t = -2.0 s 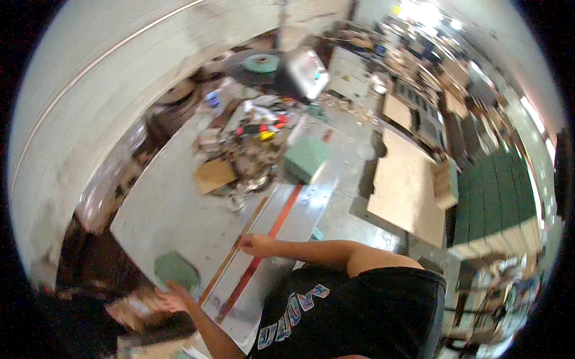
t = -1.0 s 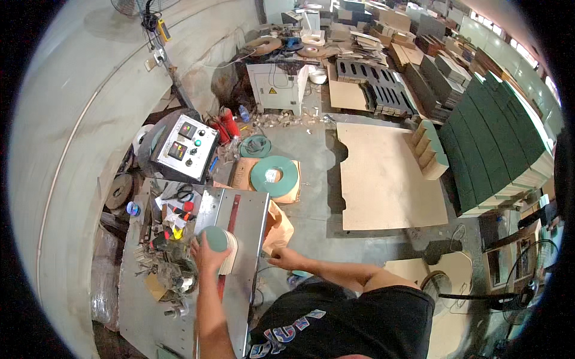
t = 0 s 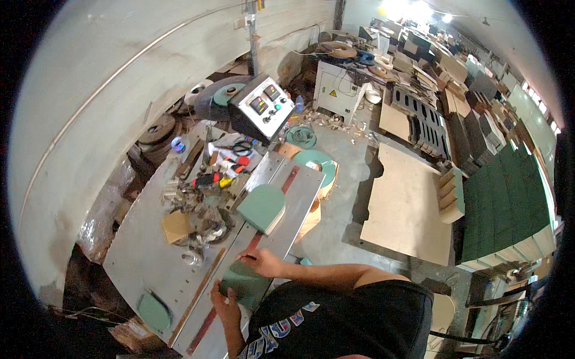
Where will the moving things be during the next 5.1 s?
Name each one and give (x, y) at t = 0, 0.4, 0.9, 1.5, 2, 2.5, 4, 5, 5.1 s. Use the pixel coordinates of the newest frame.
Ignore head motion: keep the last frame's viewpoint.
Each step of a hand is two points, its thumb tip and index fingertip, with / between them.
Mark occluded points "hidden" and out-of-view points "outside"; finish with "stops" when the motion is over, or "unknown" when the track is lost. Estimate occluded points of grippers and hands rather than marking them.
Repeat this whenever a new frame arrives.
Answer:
green arch-shaped board: (244, 283) (242, 293) (247, 287) (238, 273) (239, 258) (240, 257) (215, 283) (201, 281) (200, 280)
left hand: (235, 290)/(218, 280) (221, 300)/(216, 295) (245, 306)/(227, 287) (245, 297)/(224, 286) (248, 280)/(223, 271) (251, 278)/(220, 269) (211, 299)/(195, 288) (207, 304)/(185, 286) (208, 302)/(185, 287)
right hand: (242, 261)/(238, 259) (241, 269)/(241, 267) (252, 266)/(253, 266) (248, 259)/(246, 252) (254, 258)/(246, 237) (254, 270)/(245, 244) (233, 293)/(215, 268) (221, 271)/(218, 253) (221, 269)/(218, 253)

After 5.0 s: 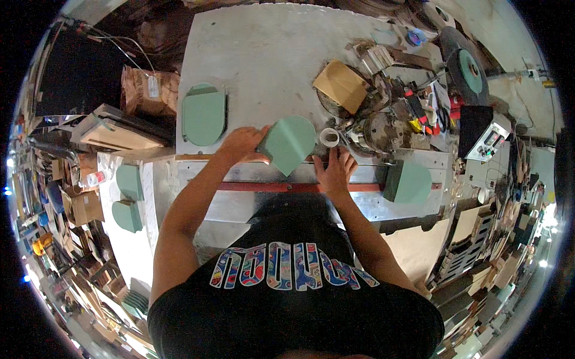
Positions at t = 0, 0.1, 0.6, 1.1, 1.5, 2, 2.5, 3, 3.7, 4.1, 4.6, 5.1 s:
green arch-shaped board: (289, 143) (289, 141) (295, 128) (290, 112) (282, 99) (263, 149) (293, 170) (229, 179) (202, 106) (207, 106) (202, 106) (199, 108)
left hand: (266, 164)/(267, 125) (269, 164)/(266, 125) (287, 156)/(267, 121) (291, 142)/(263, 119) (274, 119)/(262, 112) (243, 159)/(248, 143) (262, 173)/(251, 146) (200, 186)/(226, 169) (172, 114)/(187, 113) (176, 113)/(193, 113) (176, 113)/(192, 116) (213, 142)/(207, 131)
right hand: (315, 159)/(333, 144) (318, 158)/(334, 145) (317, 160)/(333, 146) (284, 154)/(294, 126) (286, 91)/(309, 79) (291, 125)/(285, 116) (317, 162)/(315, 145) (265, 172)/(265, 163) (230, 108)/(231, 103) (234, 109)/(237, 99) (229, 109)/(235, 100) (263, 162)/(266, 152)

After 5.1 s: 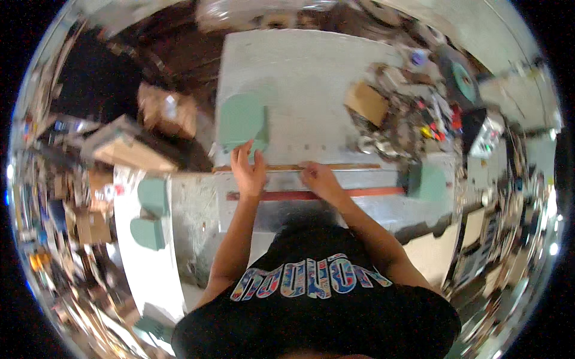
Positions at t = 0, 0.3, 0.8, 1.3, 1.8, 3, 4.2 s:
green arch-shaped board: (431, 182) (431, 182) (428, 179) (418, 179) (409, 193) (371, 186) (370, 179)
left hand: (257, 152)/(251, 142) (333, 184)/(332, 171) (401, 189)/(397, 176) (397, 190)/(390, 174) (383, 203)/(383, 186) (357, 191)/(354, 170) (354, 200)/(353, 167)
right hand: (302, 172)/(302, 164) (334, 182)/(333, 173) (429, 186)/(435, 177) (421, 193)/(429, 181) (421, 197)/(429, 185) (382, 189)/(392, 179) (374, 189)/(392, 175)

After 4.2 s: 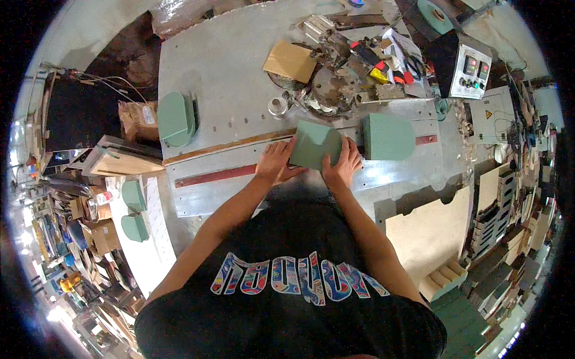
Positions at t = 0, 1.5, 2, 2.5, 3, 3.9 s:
green arch-shaped board: (316, 145) (314, 143) (291, 140) (267, 142) (256, 136) (253, 117)
left hand: (304, 171)/(294, 135) (297, 158)/(286, 133) (270, 146)/(268, 121) (245, 157)/(252, 124) (236, 154)/(247, 115) (250, 145)/(235, 109)
right hand: (327, 156)/(345, 137) (316, 167)/(332, 138) (299, 163)/(309, 133) (279, 166)/(288, 134) (274, 158)/(297, 126) (290, 140)/(301, 121)

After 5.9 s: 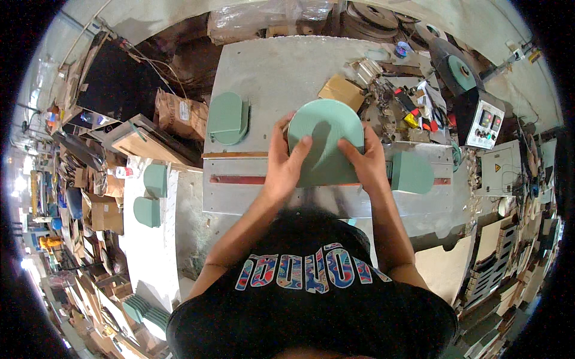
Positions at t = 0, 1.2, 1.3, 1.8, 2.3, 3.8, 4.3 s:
green arch-shaped board: (326, 144) (340, 146) (340, 146) (324, 157) (325, 156) (319, 163) (328, 160)
left hand: (304, 136)/(295, 115) (302, 139)/(305, 124) (303, 146)/(304, 133) (294, 131)/(284, 116) (288, 125)/(284, 124) (286, 153)/(283, 149) (257, 167)/(261, 169)
right hand: (338, 141)/(344, 126) (364, 134)/(365, 133) (364, 134)/(366, 132) (342, 146)/(349, 140) (341, 144)/(348, 138) (340, 150)/(344, 141) (351, 146)/(355, 143)

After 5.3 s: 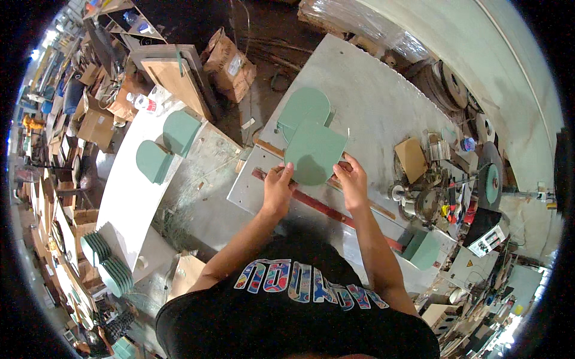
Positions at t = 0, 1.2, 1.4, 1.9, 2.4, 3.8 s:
green arch-shaped board: (314, 153) (306, 120) stops
green arch-shaped board: (426, 251) (426, 251) (426, 251) (419, 246) (398, 247) (383, 231)
left hand: (289, 164)/(290, 163) (289, 161)/(286, 154) (324, 185)/(324, 179) (393, 244)/(394, 233) (377, 260)/(385, 239) (362, 243)/(366, 222)
right hand: (335, 166)/(339, 153) (332, 176)/(332, 170) (361, 208)/(361, 203) (420, 254)/(430, 249) (393, 255)/(403, 247) (381, 243)/(398, 238)

